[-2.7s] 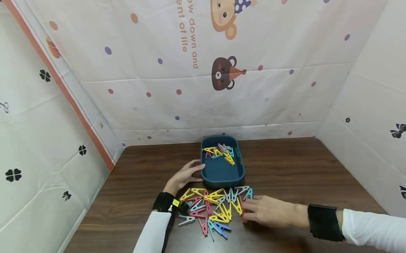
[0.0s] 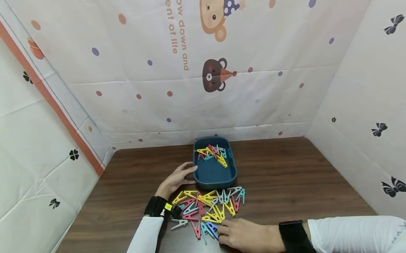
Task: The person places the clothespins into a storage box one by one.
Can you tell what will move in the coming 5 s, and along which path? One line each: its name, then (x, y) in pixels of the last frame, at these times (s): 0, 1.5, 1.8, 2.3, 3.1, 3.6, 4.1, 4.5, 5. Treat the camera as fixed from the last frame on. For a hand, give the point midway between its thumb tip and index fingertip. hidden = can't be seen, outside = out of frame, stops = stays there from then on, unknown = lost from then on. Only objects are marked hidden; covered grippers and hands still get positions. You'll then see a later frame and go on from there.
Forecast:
blue clothespin: (213, 229) (209, 155) stops
teal clothespin: (241, 195) (241, 195) (241, 195) (250, 201) (227, 173) (214, 157) stops
gray clothespin: (235, 190) (235, 190) (235, 190) (235, 190) (235, 190) (235, 190) (236, 191) (242, 197) (212, 115)
right hand: (223, 250) (217, 159) (243, 183) (254, 206) (211, 151) (223, 157) (244, 201) (247, 200) (218, 117)

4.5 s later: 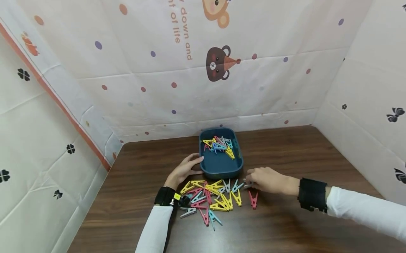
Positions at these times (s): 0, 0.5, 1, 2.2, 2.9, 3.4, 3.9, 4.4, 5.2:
gray clothespin: (247, 185) (216, 105) hidden (223, 139) hidden hidden hidden hidden hidden
red clothespin: (254, 200) (254, 200) (254, 200) hidden (221, 126) (224, 138) (224, 138) (224, 138) hidden
yellow clothespin: (237, 198) (237, 198) (237, 198) (237, 198) (237, 198) (237, 198) (237, 198) (233, 190) hidden
right hand: (251, 187) (222, 107) (220, 137) unknown

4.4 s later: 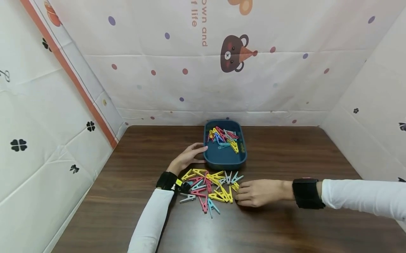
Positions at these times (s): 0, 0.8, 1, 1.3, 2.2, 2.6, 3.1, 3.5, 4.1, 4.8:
yellow clothespin: (235, 186) hidden hidden hidden (230, 133) stops
light blue clothespin: (236, 178) (236, 178) (236, 178) (236, 178) (236, 178) (236, 178) (236, 178) (237, 176) (245, 183) (233, 152)
right hand: (244, 204) (246, 193) (248, 194) unknown

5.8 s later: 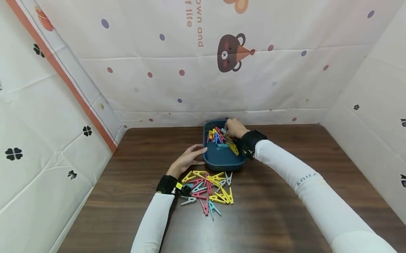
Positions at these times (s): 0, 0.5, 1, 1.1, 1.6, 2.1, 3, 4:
yellow clothespin: (229, 195) (229, 195) (229, 197) (228, 198) (240, 209) (223, 133) (227, 141) (224, 144)
right hand: (227, 133) (229, 147) (239, 206) (239, 209) (240, 211) (225, 136) (230, 140) (226, 173)

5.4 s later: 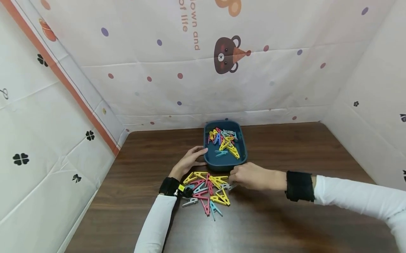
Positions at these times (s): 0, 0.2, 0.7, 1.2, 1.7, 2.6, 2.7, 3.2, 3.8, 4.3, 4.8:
gray clothespin: (232, 186) (224, 172) (228, 136) (227, 146) stops
yellow clothespin: (224, 199) (224, 199) (224, 199) (224, 199) (224, 199) (224, 199) (227, 205) (215, 162) (218, 126) (222, 133) (222, 133)
right hand: (233, 187) (226, 171) (229, 138) (229, 146) (228, 147) (223, 196) (227, 204) (219, 162) (222, 125) (224, 129) (218, 180)

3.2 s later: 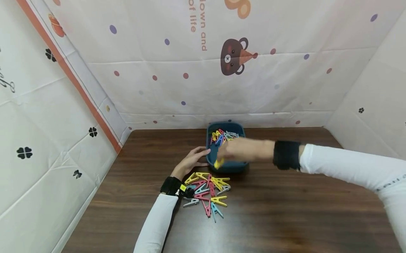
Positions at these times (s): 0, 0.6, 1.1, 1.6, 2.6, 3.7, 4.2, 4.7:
yellow clothespin: (219, 163) (222, 128) (226, 135) stops
yellow clothespin: (218, 200) (218, 200) (218, 200) (218, 200) (219, 157) (227, 133) stops
right hand: (223, 164) (226, 126) (227, 131) (222, 182) (226, 158) (238, 117) (249, 132) (246, 138)

